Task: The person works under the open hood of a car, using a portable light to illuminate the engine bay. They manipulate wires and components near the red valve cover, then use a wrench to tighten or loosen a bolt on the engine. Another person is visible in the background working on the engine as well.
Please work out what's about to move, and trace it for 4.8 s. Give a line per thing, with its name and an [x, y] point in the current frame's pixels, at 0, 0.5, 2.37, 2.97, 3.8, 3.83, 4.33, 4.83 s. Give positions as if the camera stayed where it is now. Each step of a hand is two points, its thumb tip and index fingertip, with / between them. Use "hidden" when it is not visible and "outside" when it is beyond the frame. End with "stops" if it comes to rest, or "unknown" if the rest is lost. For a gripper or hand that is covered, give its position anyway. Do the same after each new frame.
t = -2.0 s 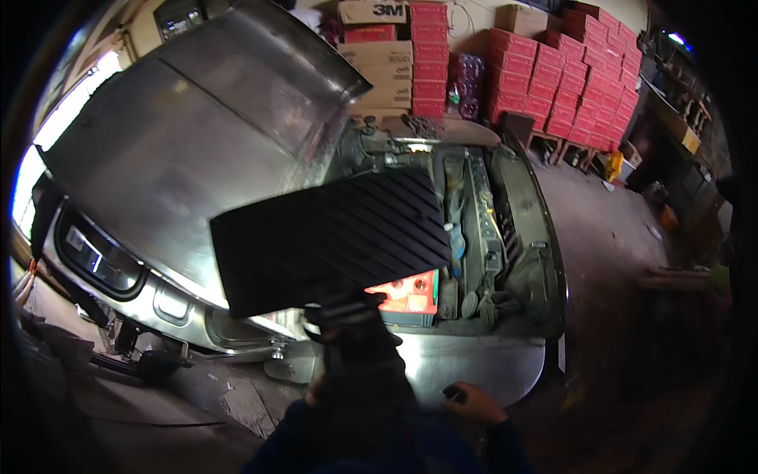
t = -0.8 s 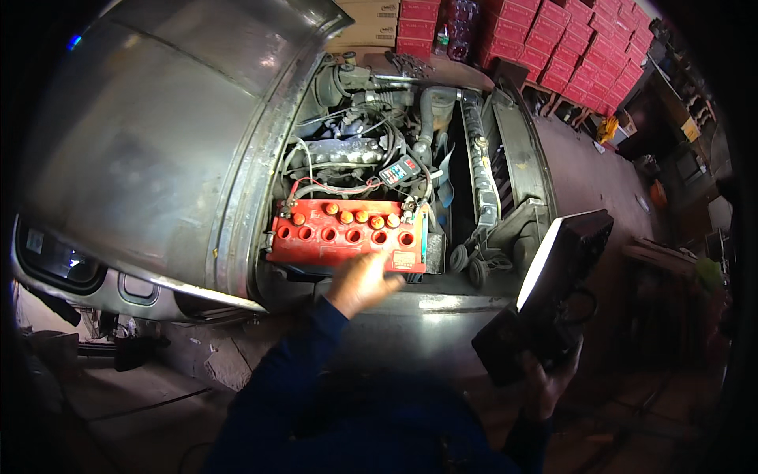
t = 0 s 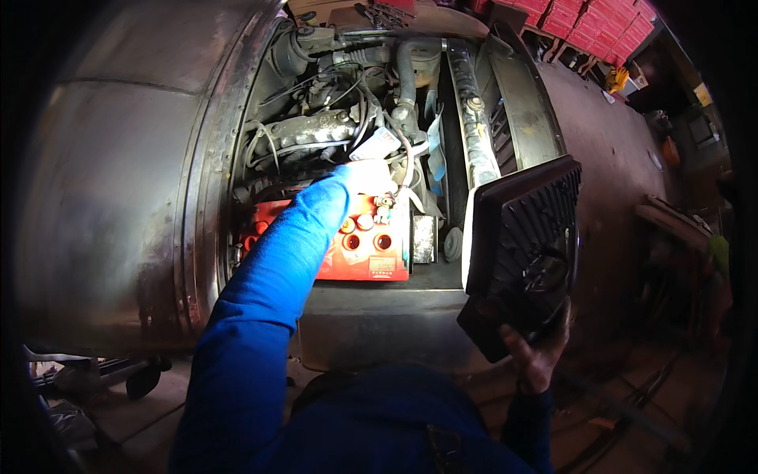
black portable LED work light: [521, 251] [534, 219] [184, 232] [146, 218] outside outside outside [463, 469]
left hand: [392, 179]/[382, 184] [384, 184]/[379, 179] [243, 248]/[235, 234] [274, 260]/[257, 252] [306, 267]/[277, 249] [306, 268]/[277, 250] [388, 372]/[393, 325] [455, 349]/[461, 333]
right hand: [509, 331]/[545, 284] [511, 331]/[547, 283] [380, 321]/[430, 234] [295, 264]/[303, 203] [463, 416]/[528, 347] [469, 420]/[533, 350] [492, 386]/[535, 332] [462, 382]/[490, 341]

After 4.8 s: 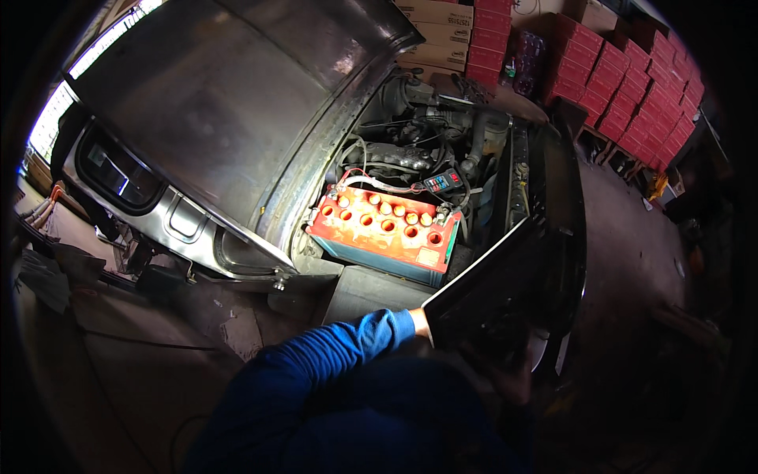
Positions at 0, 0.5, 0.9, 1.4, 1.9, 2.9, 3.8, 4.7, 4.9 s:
black portable LED work light: [495, 296] [494, 305] [490, 306] [482, 308] [458, 279] stops
left hand: [473, 325]/[477, 322] [407, 329]/[412, 301] [342, 312]/[337, 281] [350, 283]/[343, 245] [350, 255]/[347, 216] [354, 272]/[351, 230] [147, 129]/[145, 115] stops
right hand: [472, 357]/[502, 322] [468, 353]/[494, 327] [473, 353]/[497, 327] [469, 353]/[503, 319] [449, 390]/[488, 376] [370, 259]/[381, 240] [344, 214]/[347, 198] [333, 223]/[335, 206] [334, 213]/[345, 203]

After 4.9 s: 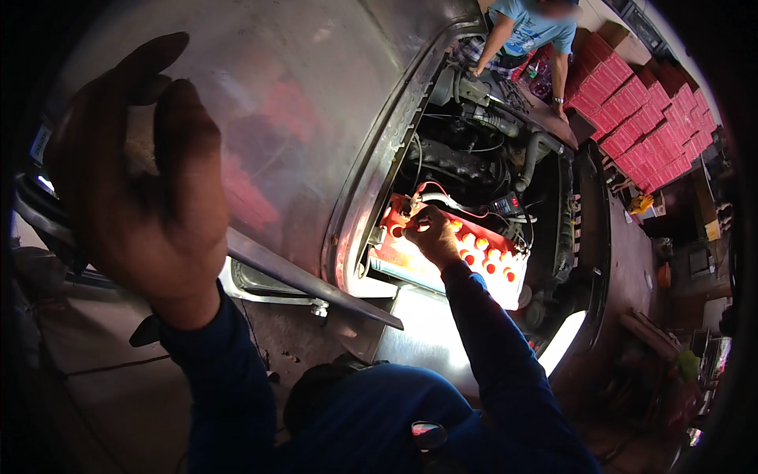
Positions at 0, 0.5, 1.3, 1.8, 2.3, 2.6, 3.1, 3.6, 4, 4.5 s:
orange battery cell cap: [409, 229] [404, 234] [404, 234] [399, 229] [396, 228] [395, 228] [397, 228] [396, 226] [388, 227] [389, 225]
left hand: [163, 97]/[173, 54] [167, 97]/[174, 49] [166, 106]/[161, 65] [153, 115]/[153, 71] [162, 104]/[155, 67] [156, 110]/[159, 53] [156, 99]/[165, 57] [159, 107]/[153, 65] [162, 129]/[157, 79] [166, 132]/[160, 86]
right hand: [401, 233]/[412, 220] [394, 240]/[400, 223] [386, 240]/[402, 216] [386, 240]/[393, 220] [396, 234]/[389, 228] [396, 230]/[398, 219] [393, 238]/[398, 227] [391, 235]/[398, 224] [385, 237]/[388, 227] [381, 232]/[381, 223]

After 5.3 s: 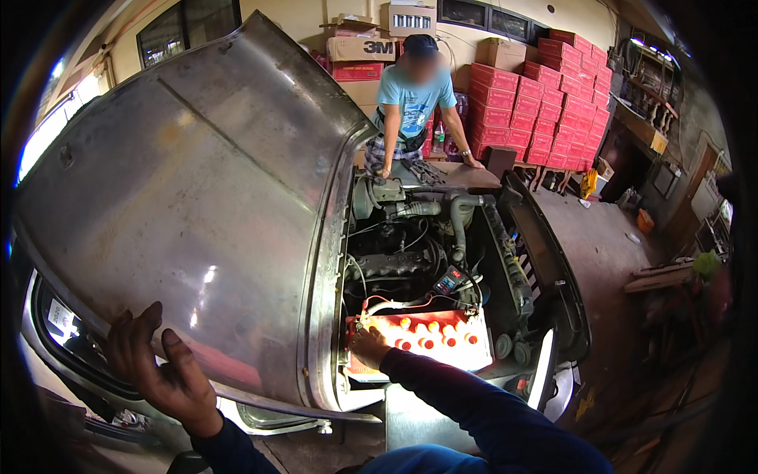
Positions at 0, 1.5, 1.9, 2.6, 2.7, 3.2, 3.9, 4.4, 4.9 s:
right hand: [353, 351]/[350, 339] [356, 349]/[358, 344] [354, 350]/[353, 343] [356, 352]/[352, 348] [356, 352]/[353, 346] [353, 350]/[355, 346] [354, 350]/[352, 340] [363, 349]/[366, 346] [363, 354]/[366, 343]

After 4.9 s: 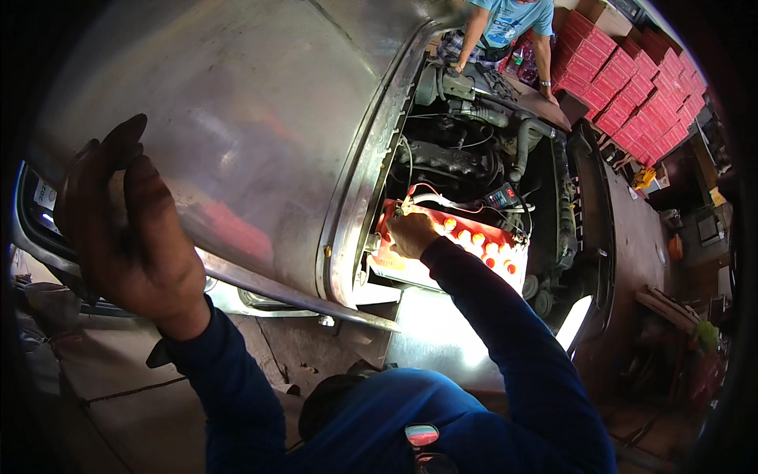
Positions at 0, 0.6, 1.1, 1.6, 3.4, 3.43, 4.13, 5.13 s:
left hand: [139, 168]/[132, 131] [140, 164]/[133, 128] [143, 168]/[142, 131] [149, 164]/[146, 131] [499, 267]/[496, 252] [499, 256]/[496, 242] [504, 249]/[486, 231] [426, 218]/[425, 215]
right hand: [391, 245]/[398, 235] [385, 240]/[392, 235] [385, 237]/[387, 228] [380, 232]/[379, 214] [463, 393]/[466, 383] [471, 396]/[474, 387] [556, 370]/[558, 364] [554, 374]/[557, 369]

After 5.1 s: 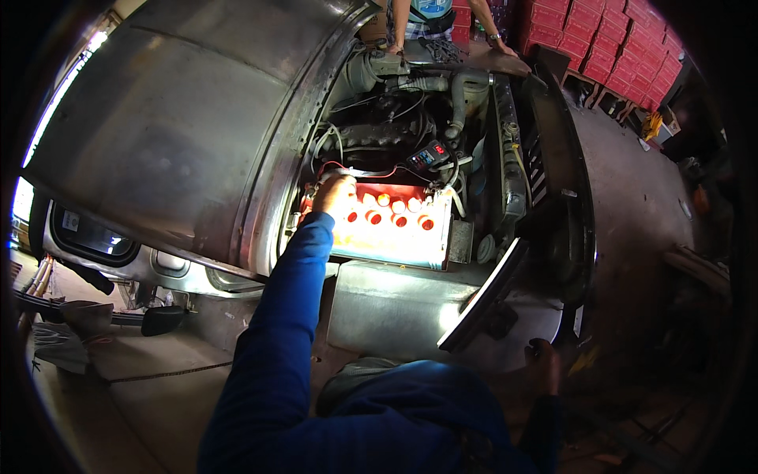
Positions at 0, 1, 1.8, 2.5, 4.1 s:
left hand: [352, 193]/[352, 190] [331, 211]/[327, 210] [334, 215]/[330, 210] [335, 211]/[333, 208] [329, 212]/[327, 209]
right hand: [530, 350]/[534, 344] [521, 342]/[524, 334] [517, 342]/[519, 337] [515, 344]/[516, 337] [533, 329]/[536, 323]

